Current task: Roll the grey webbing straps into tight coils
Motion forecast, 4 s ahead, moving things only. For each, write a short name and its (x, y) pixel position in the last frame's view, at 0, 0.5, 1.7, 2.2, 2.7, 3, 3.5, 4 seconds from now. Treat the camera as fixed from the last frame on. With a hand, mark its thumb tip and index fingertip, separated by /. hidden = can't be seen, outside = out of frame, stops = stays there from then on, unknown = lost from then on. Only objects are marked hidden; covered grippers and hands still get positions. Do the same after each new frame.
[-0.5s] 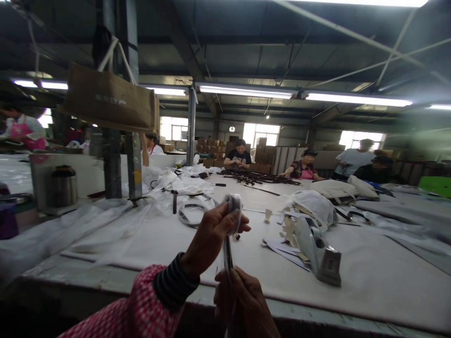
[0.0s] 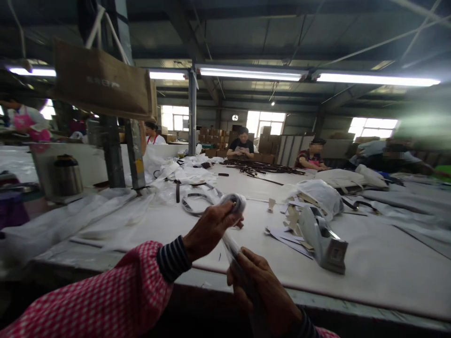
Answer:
grey webbing strap in plastic sleeve: (233, 210) (232, 252) (233, 272) (233, 275) (222, 292) (221, 274) (230, 262) (228, 250)
left hand: (242, 214)/(243, 221) (245, 287)/(237, 270) (226, 241)/(232, 273) (227, 237)/(235, 270) unknown
right hand: (238, 250)/(235, 268) (244, 269)/(239, 272) (241, 263)/(235, 263) (244, 260)/(237, 268) (237, 299)/(230, 278) (232, 268)/(230, 265) (237, 281)/(234, 253) (237, 262)/(236, 252)

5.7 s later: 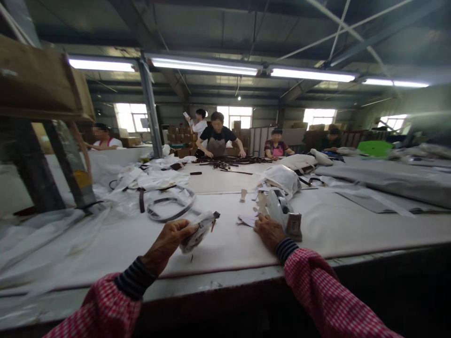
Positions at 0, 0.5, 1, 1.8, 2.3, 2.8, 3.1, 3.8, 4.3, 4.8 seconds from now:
grey webbing strap in plastic sleeve: (198, 232) (185, 256) (194, 252) (200, 260) (199, 251) (221, 232) (209, 241) (210, 245) (210, 249) (209, 238)
white paper strip: hidden hidden (250, 220) (208, 258) (207, 242) (222, 232) (220, 242) (214, 245) stops
left hand: (200, 225)/(199, 234) (181, 238)/(195, 242) (190, 238)/(200, 236) (199, 242)/(206, 248) (203, 234)/(209, 241) (221, 234)/(215, 243) (221, 250)/(219, 255) (215, 243)/(215, 237) (212, 240)/(210, 232) (218, 252)/(216, 252)
right hand: (256, 226)/(255, 229) (260, 224)/(257, 229) (257, 220)/(258, 224) (213, 272)/(217, 279) (215, 242)/(210, 250) (228, 255)/(218, 256) (223, 257)/(219, 261) (221, 248)/(218, 254) (217, 247)/(214, 246) (216, 245)/(216, 247)

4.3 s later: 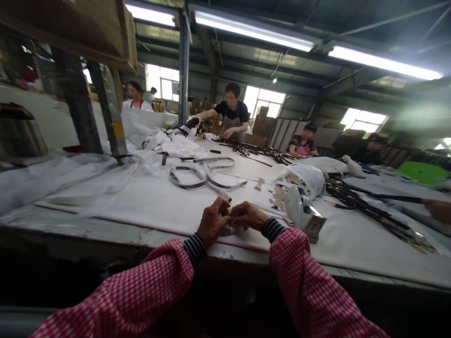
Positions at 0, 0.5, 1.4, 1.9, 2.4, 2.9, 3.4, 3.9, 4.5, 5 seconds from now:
grey webbing strap in plastic sleeve: (226, 223) (227, 214) (230, 221) (230, 221) (233, 219) (232, 218) (231, 218) (225, 208) (238, 223) (230, 222)
white paper strip: (228, 221) (230, 222) (232, 225) (233, 225) (238, 223) (238, 220) (237, 218) (228, 207) (239, 223) (231, 222)
left hand: (230, 216)/(229, 209) (234, 228)/(231, 228) (231, 227)/(231, 228) (230, 229)/(230, 227) (228, 226)/(230, 225) (228, 226)/(231, 226) (228, 224)/(230, 226) (229, 210)/(223, 217) (238, 226)/(231, 228) (231, 226)/(226, 230)
right hand: (233, 224)/(230, 222) (233, 222)/(232, 224) (238, 240)/(229, 228) (239, 241)/(229, 228) (268, 233)/(262, 217) (321, 211)/(321, 219) (326, 214)/(327, 221) (321, 228)/(325, 236) (249, 224)/(253, 238) (237, 220)/(245, 237)

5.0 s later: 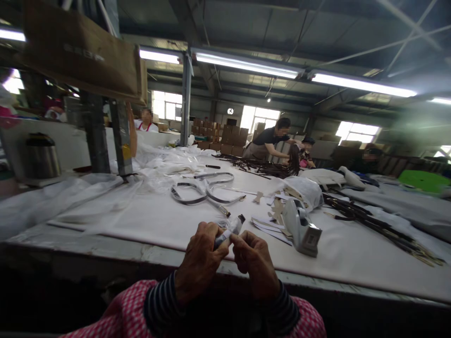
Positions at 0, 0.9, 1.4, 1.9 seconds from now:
grey webbing strap in plastic sleeve: (227, 235) (203, 263) hidden hidden
left hand: (228, 239)/(223, 243) (209, 266)/(202, 274) unknown
right hand: (232, 232)/(241, 249) (216, 273)/(204, 263) (192, 286)/(192, 256) (229, 250)/(227, 254)

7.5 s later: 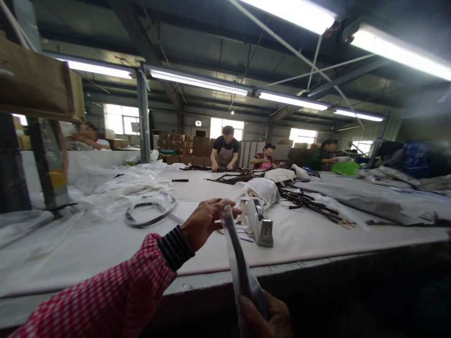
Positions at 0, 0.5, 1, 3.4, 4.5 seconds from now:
grey webbing strap in plastic sleeve: (237, 258) (242, 257) (252, 248) (279, 289) (233, 247)
left hand: (229, 199)/(235, 203) (247, 181)/(256, 188) (247, 178)/(254, 189) unknown

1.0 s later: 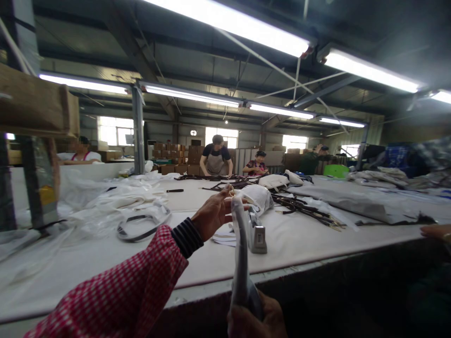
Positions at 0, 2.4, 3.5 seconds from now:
grey webbing strap in plastic sleeve: (241, 253) (267, 292) (223, 253)
right hand: (234, 300)/(235, 314) (266, 263)/(258, 267) (231, 222)/(221, 233)

